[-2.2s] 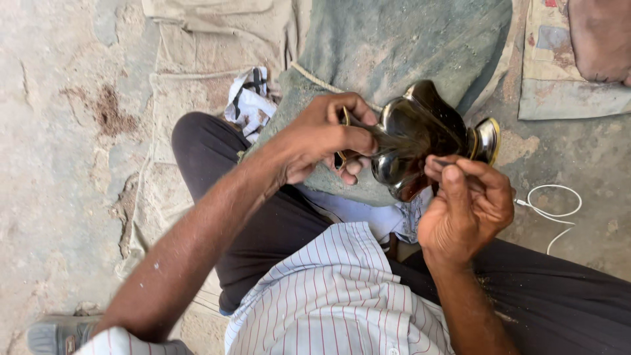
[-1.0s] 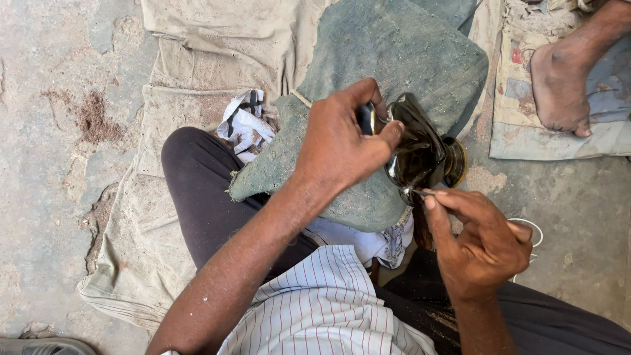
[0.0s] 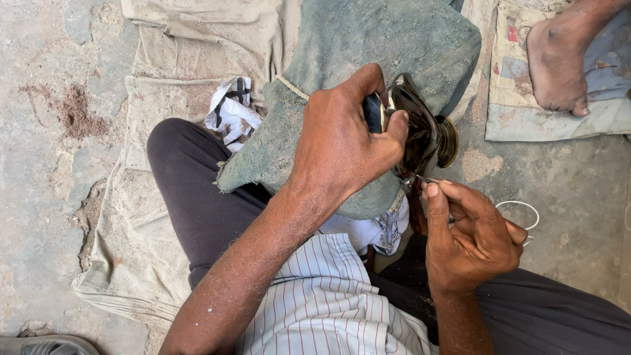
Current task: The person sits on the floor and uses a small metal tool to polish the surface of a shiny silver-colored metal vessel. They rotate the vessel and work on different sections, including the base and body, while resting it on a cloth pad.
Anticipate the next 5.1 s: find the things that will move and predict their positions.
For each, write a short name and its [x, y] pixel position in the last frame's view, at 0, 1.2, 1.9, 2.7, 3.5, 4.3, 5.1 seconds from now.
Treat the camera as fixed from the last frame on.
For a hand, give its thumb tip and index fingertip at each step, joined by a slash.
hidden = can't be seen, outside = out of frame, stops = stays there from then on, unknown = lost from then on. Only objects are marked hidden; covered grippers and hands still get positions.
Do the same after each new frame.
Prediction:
shiny fluted metal vase: [414, 133] [411, 132] [399, 136] [352, 163] [367, 176] stops
small thin metal hand tool: [430, 180] [426, 186] [450, 177] [376, 253] [416, 150] [415, 139] [410, 160]
left hand: [398, 119]/[382, 107] [392, 109]/[379, 106] [367, 140]/[354, 123] [339, 86]/[341, 75] [372, 91]/[361, 92] [379, 90]/[363, 96] [381, 88]/[366, 96]
right hand: [437, 186]/[447, 184] [432, 188]/[445, 192] [458, 180]/[464, 179] [396, 246]/[401, 238] [414, 156]/[429, 145] [423, 142]/[431, 134] [420, 161]/[427, 157]

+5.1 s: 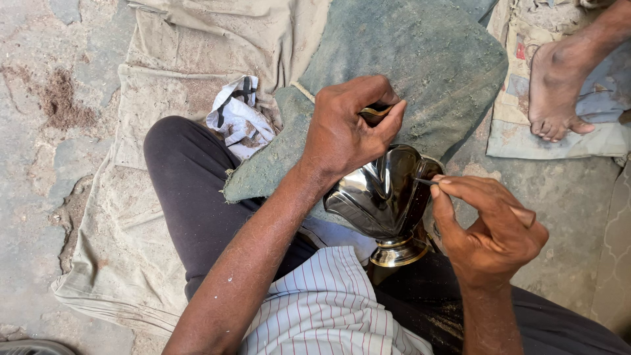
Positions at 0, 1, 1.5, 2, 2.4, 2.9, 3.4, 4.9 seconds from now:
small thin metal hand tool: [428, 182] [426, 178] [420, 187] [416, 197] [413, 205] [410, 216] [405, 225] [432, 158]
right hand: [438, 184]/[448, 182] [431, 181]/[441, 179] [427, 190]/[437, 192] [421, 200]/[432, 201] [417, 209]/[428, 207] [411, 220]/[422, 218] [407, 229]/[416, 228] [435, 160]/[447, 157]

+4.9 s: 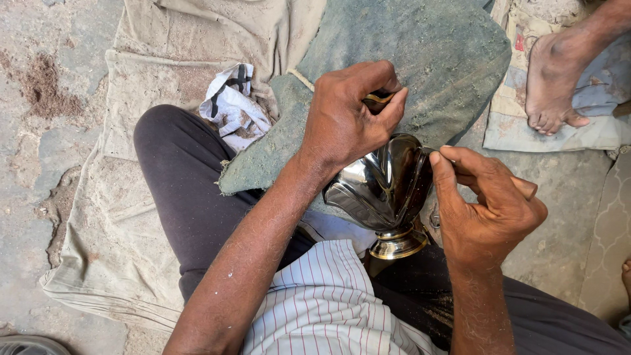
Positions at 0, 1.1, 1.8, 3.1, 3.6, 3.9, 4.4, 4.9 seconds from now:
small thin metal hand tool: [433, 151] [423, 170] [417, 184] [416, 181] [413, 190] [411, 196] [407, 207] [403, 215]
right hand: [436, 153]/[448, 150] [427, 170]/[439, 165] [423, 186]/[434, 185] [423, 183]/[435, 181] [419, 192]/[431, 191] [417, 200]/[428, 199] [413, 208]/[422, 211] [406, 219]/[416, 218]

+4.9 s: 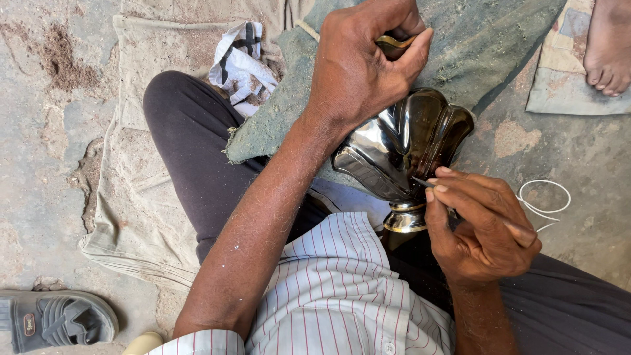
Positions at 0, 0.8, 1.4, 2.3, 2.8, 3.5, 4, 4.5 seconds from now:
shiny fluted metal vase: [402, 146] [402, 144] [369, 156] [384, 182] [395, 191] stops
small thin metal hand tool: [426, 183] [421, 189] [485, 169] [492, 129] [448, 183] [451, 177] [448, 173] [446, 189]
left hand: [430, 33]/[410, 43] [428, 32]/[405, 41] [342, 63]/[344, 69] [349, 223]/[346, 214] [376, 243]/[372, 239] [380, 243]/[374, 239] [380, 244]/[379, 232] [379, 243]/[377, 234]
right hand: [429, 188]/[441, 187] [423, 192]/[433, 193] [495, 174]/[501, 178] [508, 134]/[529, 130] [455, 188]/[469, 183] [460, 182]/[474, 176] [458, 183]/[471, 179] [453, 192]/[466, 190]

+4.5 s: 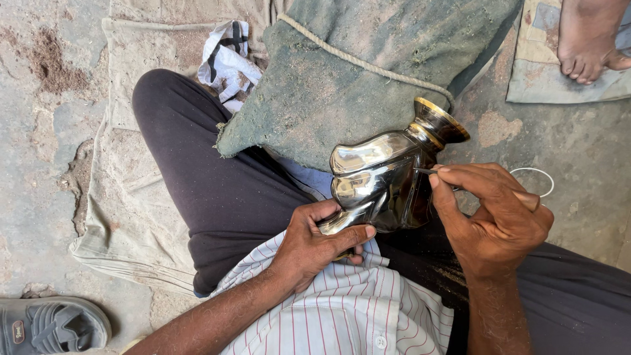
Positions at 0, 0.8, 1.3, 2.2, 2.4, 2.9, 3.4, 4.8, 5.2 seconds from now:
small thin metal hand tool: [428, 172] [423, 191] [417, 205] [411, 227] [411, 230] [410, 234] [425, 223] [426, 173] [423, 184]
right hand: [435, 175]/[446, 171] [430, 196]/[443, 193] [419, 210]/[434, 209] [415, 230]/[424, 231] [415, 233]/[423, 234] [414, 238]/[422, 240] [433, 228]/[445, 228] [435, 176]/[447, 173] [431, 186]/[444, 184]

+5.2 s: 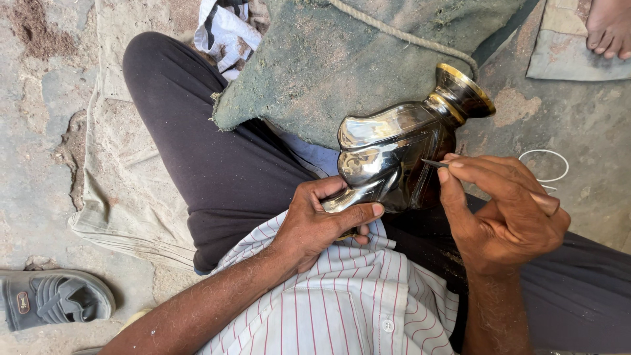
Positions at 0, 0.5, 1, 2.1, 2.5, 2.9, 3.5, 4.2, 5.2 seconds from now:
shiny fluted metal vase: [396, 154] [395, 153] [395, 153] [394, 152] [394, 151] [394, 151] [397, 156] [401, 161] [411, 156]
small thin metal hand tool: [437, 164] [431, 176] [424, 189] [419, 202] [417, 206] [414, 214] [436, 167] [454, 143] hidden
left hand: [377, 211]/[376, 198] [376, 211]/[375, 198] [375, 210]/[373, 199] [373, 208]/[371, 202] [373, 207]/[371, 200] [373, 209]/[373, 199] [378, 212]/[379, 207] [384, 221]/[387, 219] [389, 215]/[388, 219]
right hand: [444, 166]/[460, 164] [438, 180]/[452, 179] [428, 192]/[442, 191] [419, 210]/[431, 209] [417, 213]/[428, 212] [415, 223]/[425, 221] [445, 175]/[461, 172] [456, 151]/[473, 149] [554, 213]/[591, 211]

